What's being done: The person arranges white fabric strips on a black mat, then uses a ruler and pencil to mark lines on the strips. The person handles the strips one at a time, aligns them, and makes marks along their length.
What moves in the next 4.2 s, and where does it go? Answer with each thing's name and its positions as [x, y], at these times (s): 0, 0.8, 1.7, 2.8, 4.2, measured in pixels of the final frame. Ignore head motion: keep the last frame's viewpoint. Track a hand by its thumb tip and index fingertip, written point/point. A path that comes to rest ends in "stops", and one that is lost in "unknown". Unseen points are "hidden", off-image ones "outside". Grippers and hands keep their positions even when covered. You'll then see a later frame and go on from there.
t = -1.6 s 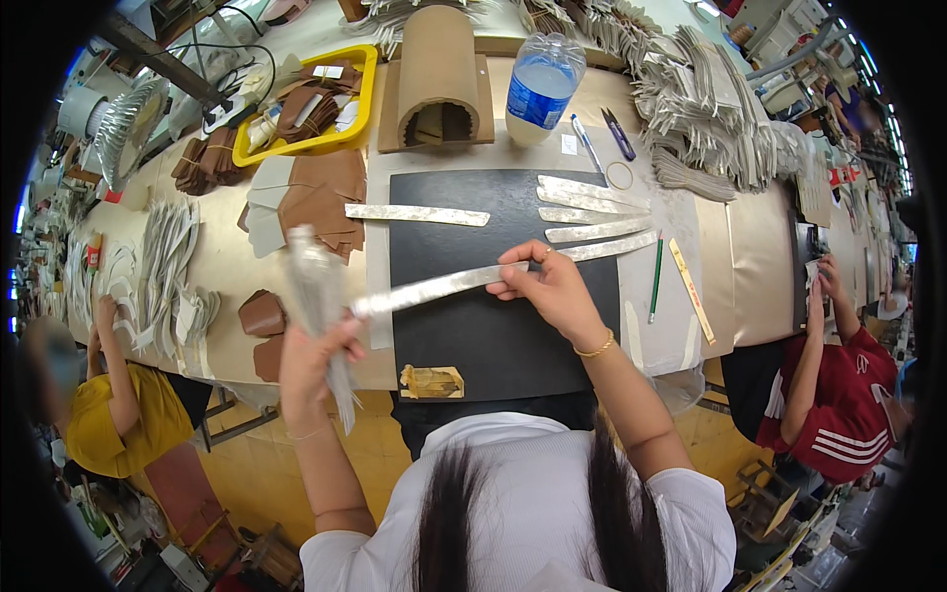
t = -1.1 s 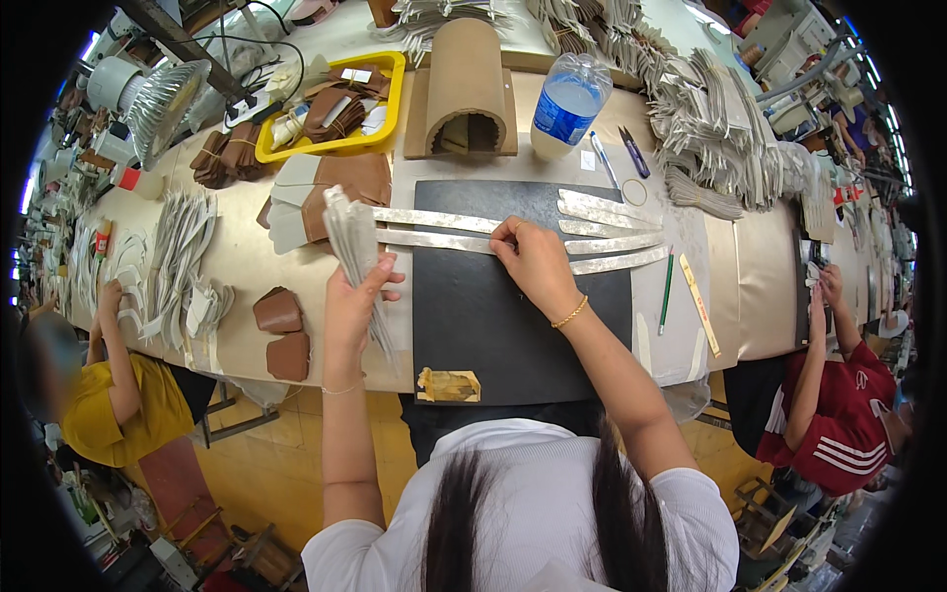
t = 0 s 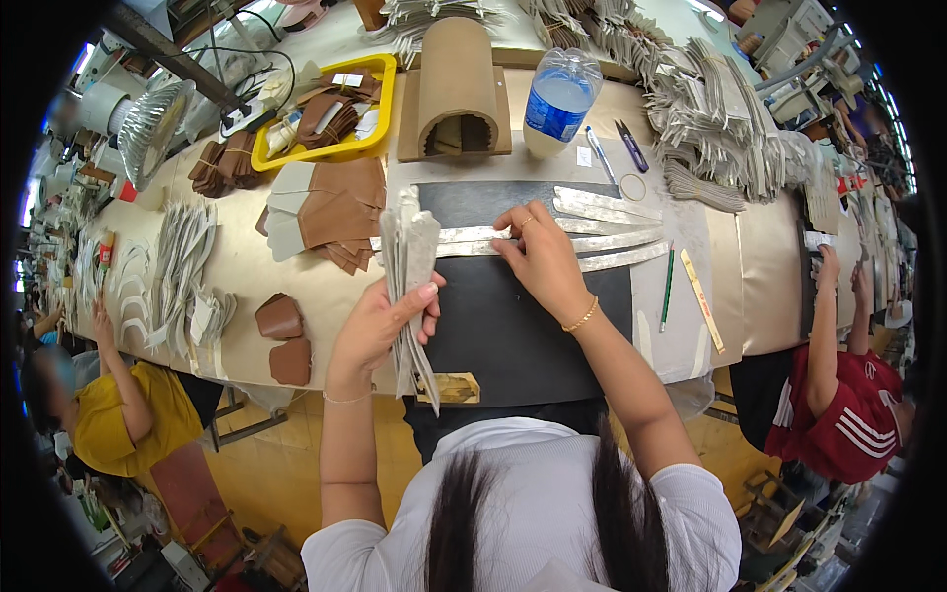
bundle of white fabric strips: [408, 289] [431, 308] [344, 320] [332, 298] [331, 285]
white fabric strip: hidden [450, 319] [449, 268] stops
left hand: [427, 284]/[438, 283] [436, 302]/[451, 318] [357, 315]/[363, 314] [362, 297]/[356, 291] [348, 279]/[349, 282]
right hand: [495, 243]/[501, 230] [472, 293]/[471, 278] [510, 256]/[514, 260] [509, 285]/[515, 292] [499, 282]/[512, 278]

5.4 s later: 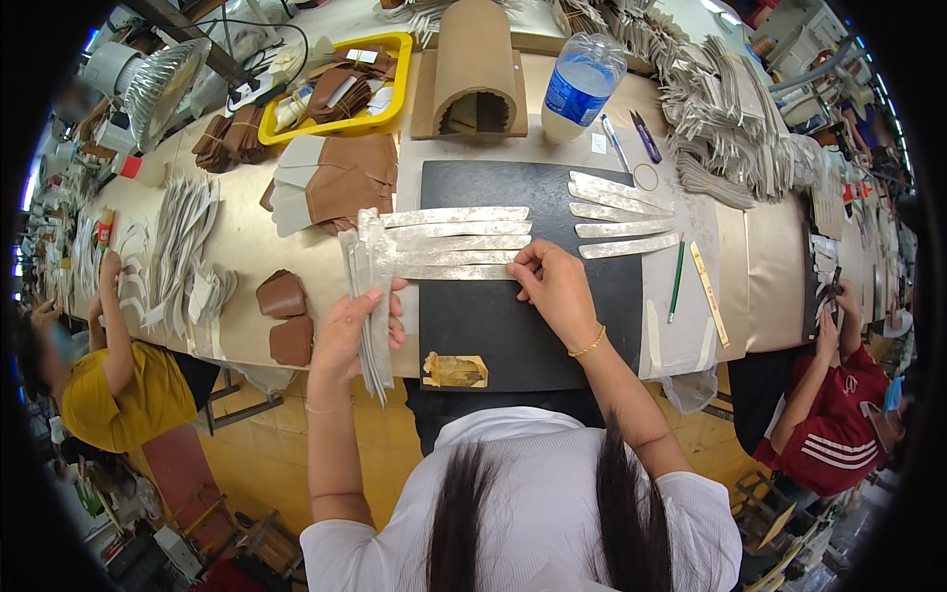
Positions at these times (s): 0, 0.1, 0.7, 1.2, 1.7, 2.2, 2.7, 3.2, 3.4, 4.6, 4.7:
bundle of white fabric strips: [371, 296] [385, 299] [426, 312] [437, 308] [421, 317] [449, 319] [454, 322] [461, 323] [470, 319] [448, 316] [450, 318]
white fabric strip: [451, 272] [455, 273] [481, 271] stops
short white fabric strip: hidden hidden [469, 298] [485, 305] [560, 314] [634, 273] [624, 256] [624, 246] [631, 248] stops
left hand: [375, 287]/[398, 285] [389, 292]/[413, 290] [452, 306]/[456, 311] [474, 319]/[472, 307] [448, 316]/[445, 303] [474, 324]/[473, 311] [472, 320]/[475, 312] [481, 321]/[487, 317] [486, 323]/[493, 316] [467, 310]/[456, 289] [476, 318]/[467, 297]
right hand: [512, 269]/[520, 270] [512, 262]/[523, 259] [475, 296]/[491, 295] [488, 306]/[492, 300] [561, 291]/[549, 287] [602, 278]/[612, 271] [593, 260]/[607, 249] [594, 258]/[615, 242] [566, 281]/[582, 263] [618, 267]/[625, 267] [605, 266]/[612, 265]

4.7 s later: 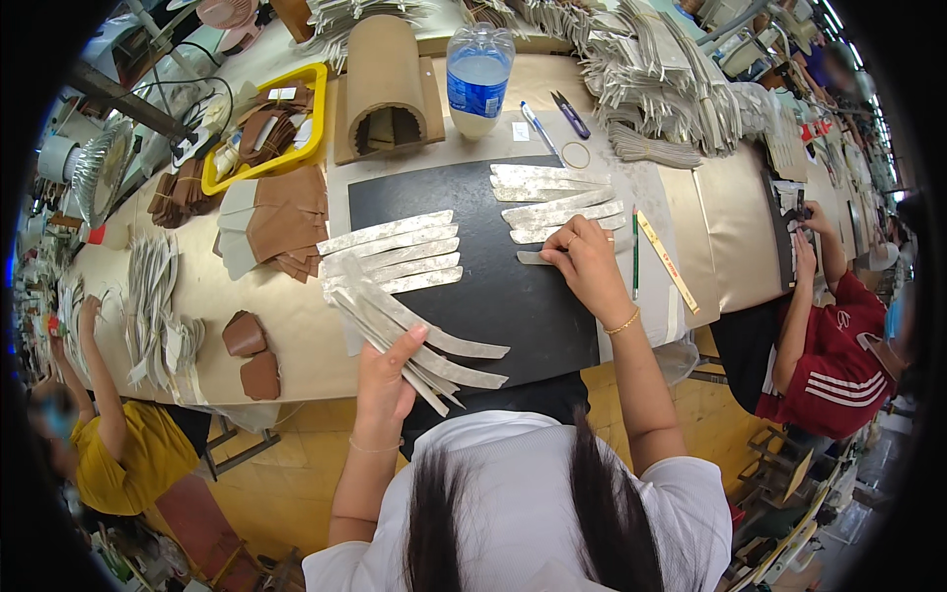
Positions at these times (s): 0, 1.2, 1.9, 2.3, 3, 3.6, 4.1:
bundle of white fabric strips: [394, 332] [422, 326] [409, 328] [435, 324] [487, 282] [473, 293] [511, 280]
short white fabric strip: hidden hidden [461, 333] [513, 344] [543, 288] [538, 304] [559, 296]
short white fabric strip: hidden hidden hidden hidden [565, 296] [569, 310] [573, 322]
left hand: [418, 328]/[408, 309] [451, 328]/[451, 316] [437, 319]/[442, 309] [477, 336]/[475, 328] [514, 281]/[505, 278] [503, 291]/[499, 289] [509, 306]/[509, 293]
right hand: [546, 252]/[553, 250] [553, 267]/[563, 261] [463, 338]/[466, 326] [538, 345]/[534, 339] [559, 298]/[567, 294] [553, 301]/[564, 296] [563, 322]/[574, 316]

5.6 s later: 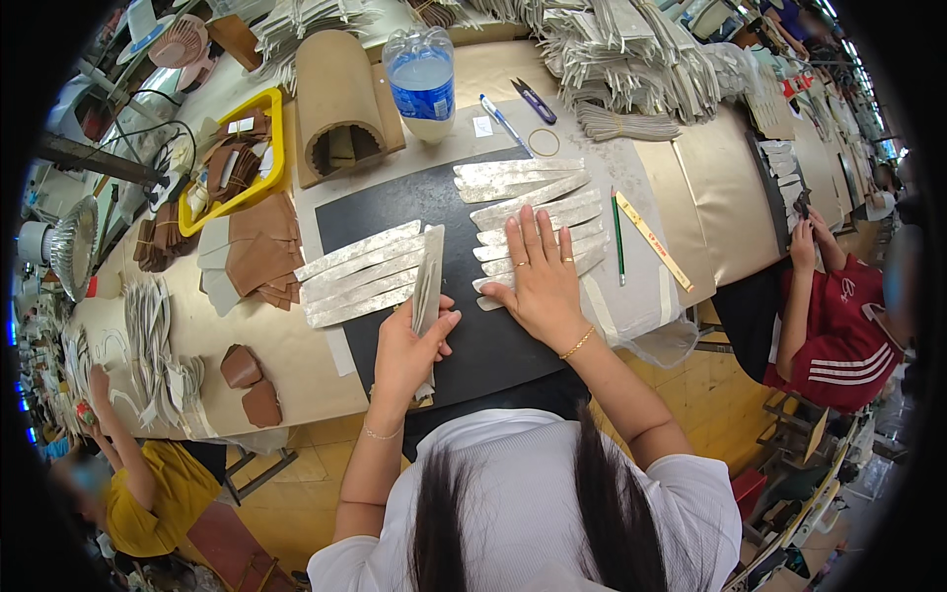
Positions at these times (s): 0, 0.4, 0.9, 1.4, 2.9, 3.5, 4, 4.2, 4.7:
bundle of white fabric strips: [426, 296] [420, 294] [414, 298] [413, 323] [246, 423] [248, 404] [219, 445] [238, 420] [313, 355]
white fabric strip: hidden hidden hidden hidden hidden [376, 407] [400, 340] [384, 335] [382, 314]
short white fabric strip: [494, 300] [512, 291] stops
left hand: [456, 314]/[449, 306] [449, 312]/[442, 306] [443, 316]/[436, 309] [436, 316]/[450, 306] [261, 398]/[258, 387] [276, 378]/[229, 368] [212, 420]/[212, 426] [259, 405]/[252, 410] [344, 371]/[341, 359]
right hand: [480, 288]/[511, 220] [501, 233]/[505, 198] [476, 210]/[487, 203] [438, 242]/[435, 232] [398, 338]/[379, 303] [394, 413]/[376, 405] [447, 324]/[451, 318] [427, 321]/[430, 320] [413, 302]/[419, 296]

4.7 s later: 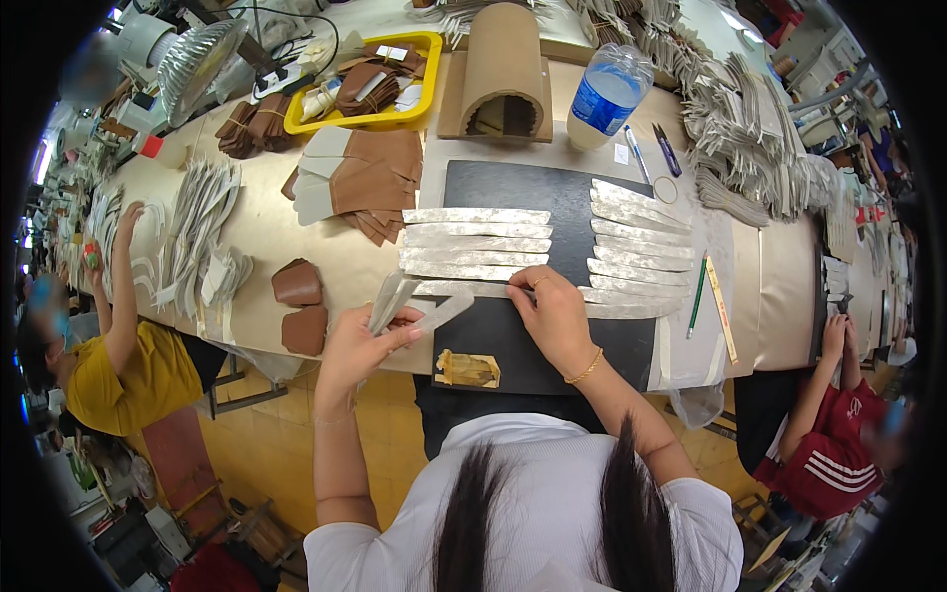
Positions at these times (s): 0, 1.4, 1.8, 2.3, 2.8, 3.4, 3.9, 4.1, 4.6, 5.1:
bundle of white fabric strips: [391, 303] [398, 304] [437, 314] [407, 335] [350, 360] [385, 337] [419, 354] [423, 360] [430, 354] [438, 350]
white fabric strip: hidden hidden [471, 323] [457, 347] [463, 328] [465, 315] stops
left hand: [420, 330]/[418, 318] [387, 281]/[427, 281] [462, 321]/[473, 316] [409, 311]/[430, 314] [347, 324]/[360, 330] [396, 321]/[404, 322] [440, 365]/[432, 358] [437, 373]/[430, 367] [440, 361]/[431, 351] [427, 363]/[428, 353]
right hand: [510, 289]/[517, 286] [518, 297]/[521, 287] [492, 320]/[495, 301] [503, 336]/[504, 329] [526, 324]/[527, 321] [517, 316]/[526, 307] [504, 383]/[501, 370] [504, 392]/[500, 382] [497, 389]/[505, 378] [495, 389]/[503, 377]

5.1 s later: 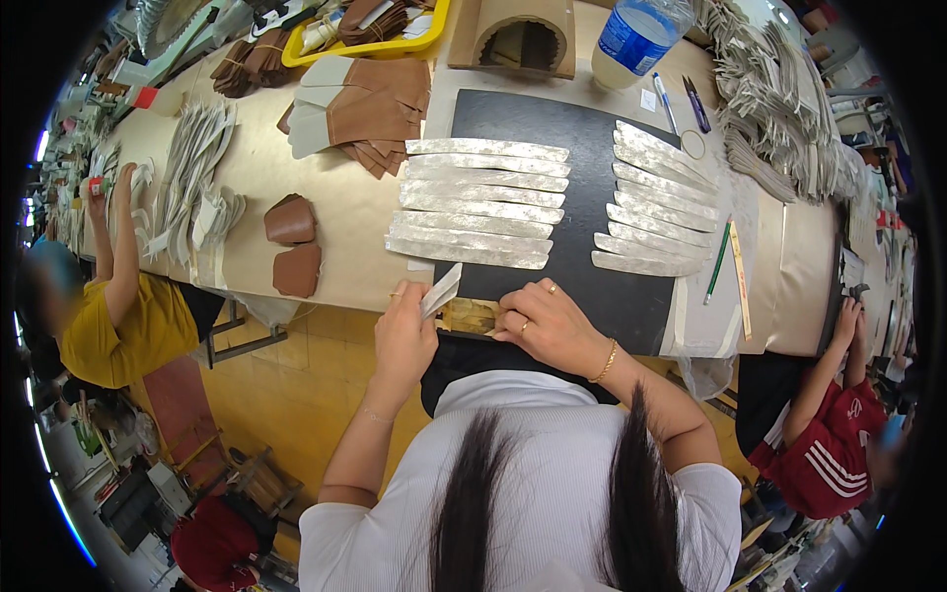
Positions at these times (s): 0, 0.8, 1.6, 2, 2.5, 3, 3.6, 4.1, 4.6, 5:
bundle of white fabric strips: [440, 293] [435, 304] [437, 337] [442, 300] [481, 350] [452, 292] [445, 284] [487, 354] [496, 383] [412, 318]
piece of yellow tape: [469, 315] [469, 315] [474, 314] [476, 316] [476, 314] [477, 315] [476, 316] [485, 317] [489, 343] [479, 308]
left hand: [426, 306]/[428, 296] [431, 312]/[432, 298] [436, 331]/[437, 321] [455, 304]/[434, 302] [463, 340]/[453, 330] [456, 305]/[439, 302] [459, 296]/[437, 293] [473, 340]/[462, 337] [493, 357]/[471, 356] [441, 313]/[437, 300]
right hand: [498, 339]/[508, 327] [498, 340]/[509, 327] [498, 336]/[502, 323] [501, 328]/[505, 320] [503, 325]/[507, 316] [504, 321]/[508, 312] [505, 319]/[509, 310] [502, 317]/[496, 302] [509, 334]/[508, 325] [510, 310]/[512, 302]

